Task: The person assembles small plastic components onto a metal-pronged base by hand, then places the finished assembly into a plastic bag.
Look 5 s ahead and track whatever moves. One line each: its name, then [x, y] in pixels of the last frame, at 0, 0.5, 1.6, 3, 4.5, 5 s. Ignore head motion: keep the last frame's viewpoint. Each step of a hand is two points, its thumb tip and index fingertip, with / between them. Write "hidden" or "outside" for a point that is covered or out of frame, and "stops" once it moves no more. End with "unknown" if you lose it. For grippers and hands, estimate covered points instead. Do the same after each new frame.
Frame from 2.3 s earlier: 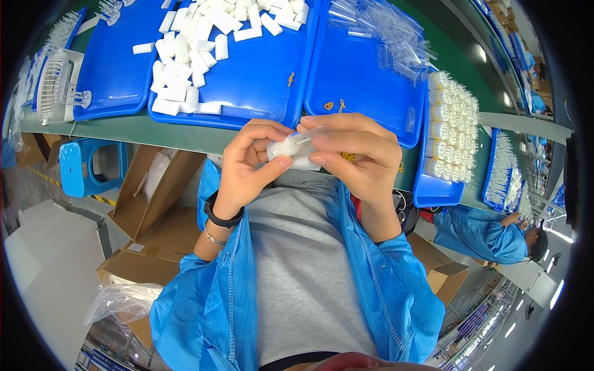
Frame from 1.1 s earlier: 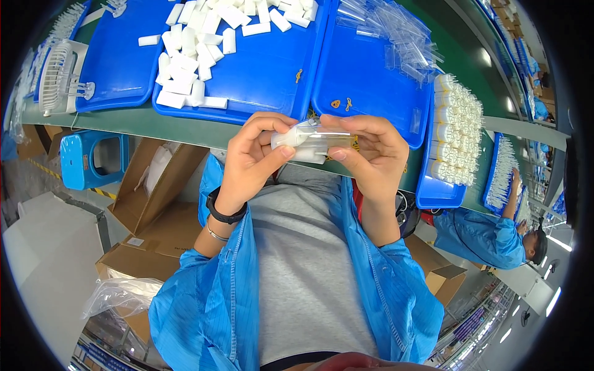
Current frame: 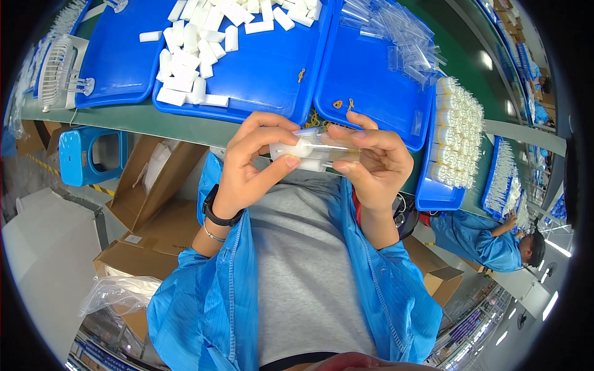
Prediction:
white wedge cluster on pronged base: [297, 150] [299, 150] [296, 139] [284, 129] [294, 138] [288, 129]
clear plastic sleeve: [332, 149] [334, 149] [312, 130] hidden hidden hidden
clear plastic sleeve: hidden hidden hidden hidden [388, 122] [339, 128]
left hand: [296, 159]/[296, 139] [296, 154]/[298, 138] [260, 135]/[285, 108] [261, 130]/[268, 108] [274, 152]/[277, 116] [270, 135]/[273, 115]
right hand: [330, 165]/[350, 134] [331, 164]/[351, 136] [307, 144]/[323, 127] [296, 149]/[301, 113] [380, 129]/[385, 108] [339, 139]/[328, 108]

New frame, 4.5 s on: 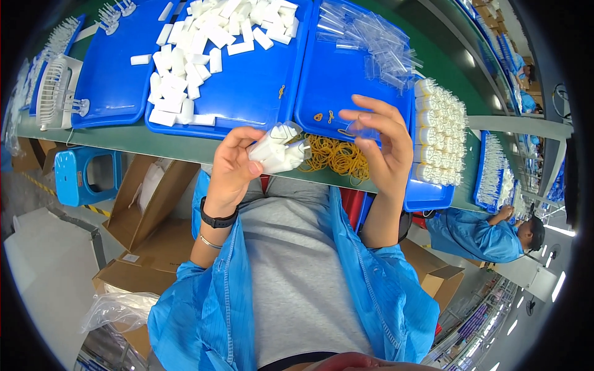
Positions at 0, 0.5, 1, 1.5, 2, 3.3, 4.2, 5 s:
white wedge cluster on pronged base: [277, 151] [270, 144] [274, 146] [277, 151] [278, 152] [269, 152] [267, 162] [269, 157]
clear plastic sleeve: [363, 129] [314, 138] [309, 140] [304, 145] [311, 144] [298, 143] [299, 153] [308, 150]
left hand: [258, 166]/[260, 132] [254, 150]/[256, 131] [266, 159]/[265, 134] [279, 166]/[276, 141] [278, 165]/[279, 144] [276, 159]/[266, 142] [274, 168]/[272, 153] [275, 166]/[268, 151]
right hand: [355, 136]/[358, 116] [316, 149]/[303, 121] [316, 146]/[311, 136] [311, 154]/[300, 149] [321, 153]/[306, 148] [313, 155]/[319, 138] [308, 166]/[320, 155] [315, 159]/[324, 149]

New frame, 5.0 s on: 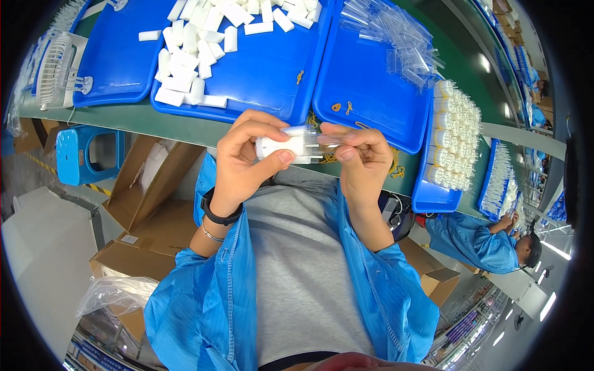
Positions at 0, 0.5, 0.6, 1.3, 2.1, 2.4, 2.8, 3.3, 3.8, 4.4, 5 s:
white wedge cluster on pronged base: [284, 146] [296, 137] [295, 134] [300, 134] [307, 148] [304, 149] [305, 141] [293, 150] [279, 138] [275, 145] [291, 149]
clear plastic sleeve: [327, 141] [342, 133] [341, 128] hidden hidden hidden hidden hidden hidden hidden hidden
left hand: [289, 155]/[283, 138] [281, 154]/[284, 114] [276, 151]/[278, 108] [286, 149]/[284, 105] [276, 151]/[288, 123] [280, 152]/[290, 125] [281, 149]/[289, 112] [292, 159]/[291, 128] [261, 133]/[283, 121] [259, 138]/[278, 122] [294, 154]/[287, 128]
right hand: [334, 152]/[344, 142] [341, 146]/[351, 118] [341, 137]/[349, 109] [324, 138]/[325, 106] [339, 145]/[336, 130] [337, 145]/[336, 132] [335, 157]/[333, 117] [352, 129]/[358, 96] [408, 86]/[411, 74] [320, 158]/[321, 133] [329, 153]/[330, 132]

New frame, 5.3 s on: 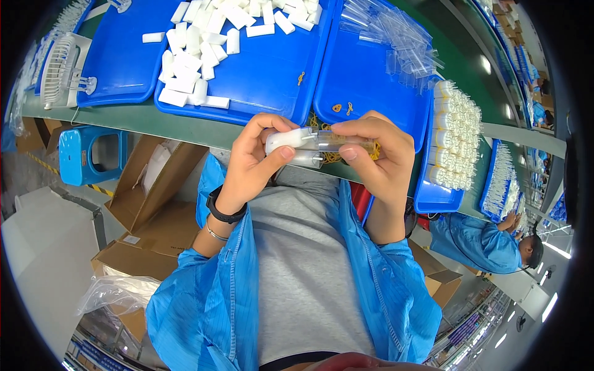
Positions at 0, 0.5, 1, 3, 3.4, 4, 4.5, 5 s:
white wedge cluster on pronged base: [292, 147] [296, 152] [295, 149] [293, 146] [296, 150] [304, 149] [306, 138] [315, 146]
clear plastic sleeve: [344, 143] [333, 143] [330, 147] [335, 142] [308, 144] hidden hidden hidden
left hand: [295, 150]/[288, 128] [300, 158]/[298, 134] [298, 154]/[300, 136] [284, 157]/[287, 129] [287, 162]/[292, 128] [285, 151]/[296, 118] [290, 144]/[300, 116] [286, 146]/[306, 130]
right hand: [334, 150]/[337, 132] [322, 152]/[325, 135] [323, 153]/[323, 136] [324, 152]/[336, 132] [309, 161]/[317, 135] [325, 146]/[319, 128] [313, 147]/[310, 113] [299, 149]/[310, 114]

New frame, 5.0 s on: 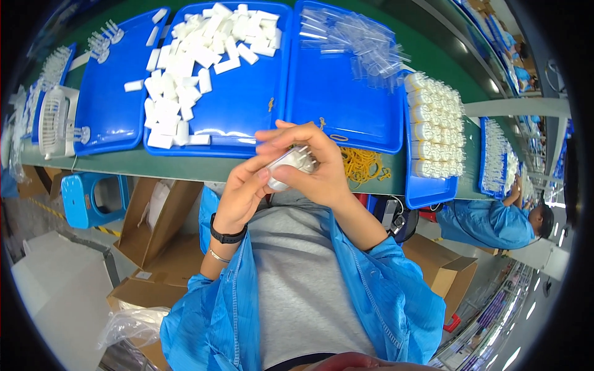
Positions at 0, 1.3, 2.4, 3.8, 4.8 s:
white wedge cluster on pronged base: [290, 167] [236, 178] [268, 179] [264, 179] [262, 180]
yellow rubber band: hidden hidden [282, 173] [306, 140] [293, 151]
left hand: [264, 171]/[281, 152] [270, 192]/[257, 170] [288, 186]/[276, 167] [285, 197]/[272, 153] [284, 201]/[273, 144]
right hand: [273, 173]/[276, 139] [358, 131]/[364, 131] [284, 205]/[270, 162] [286, 174]/[290, 149] [284, 175]/[273, 156]

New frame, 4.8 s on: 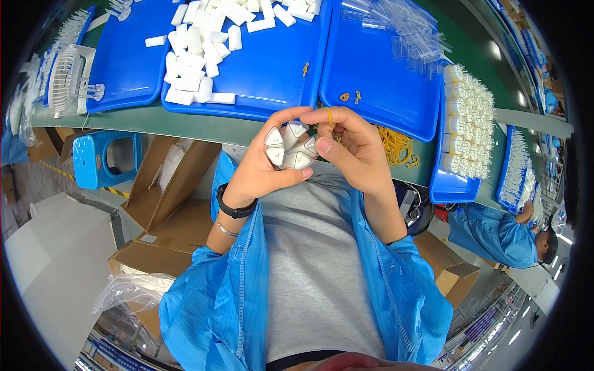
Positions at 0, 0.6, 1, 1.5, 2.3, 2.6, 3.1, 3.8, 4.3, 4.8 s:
white wedge cluster on pronged base: [291, 147] [291, 152] [296, 156] [269, 130] [307, 157] [310, 153] [284, 168] [454, 199] [448, 184] [448, 184]
yellow rubber band: [329, 119] [339, 149] [293, 153] [274, 152] [299, 158] [300, 152] hidden hidden hidden hidden
left hand: [311, 173]/[306, 110] [311, 166]/[305, 138] [313, 163]/[308, 129] [297, 161]/[302, 103] [312, 159]/[311, 102] [324, 167]/[321, 104] [313, 180]/[295, 111] [330, 184]/[331, 113] [330, 179]/[333, 114] [166, 21]/[147, 11]
right hand: [316, 143]/[307, 121] [325, 163]/[325, 120] [312, 168]/[302, 140] [325, 163]/[335, 160] [301, 174]/[290, 147] [299, 160]/[309, 137] [276, 197]/[264, 150] [447, 187]/[462, 191] [448, 187]/[469, 191] [315, 114]/[319, 95]

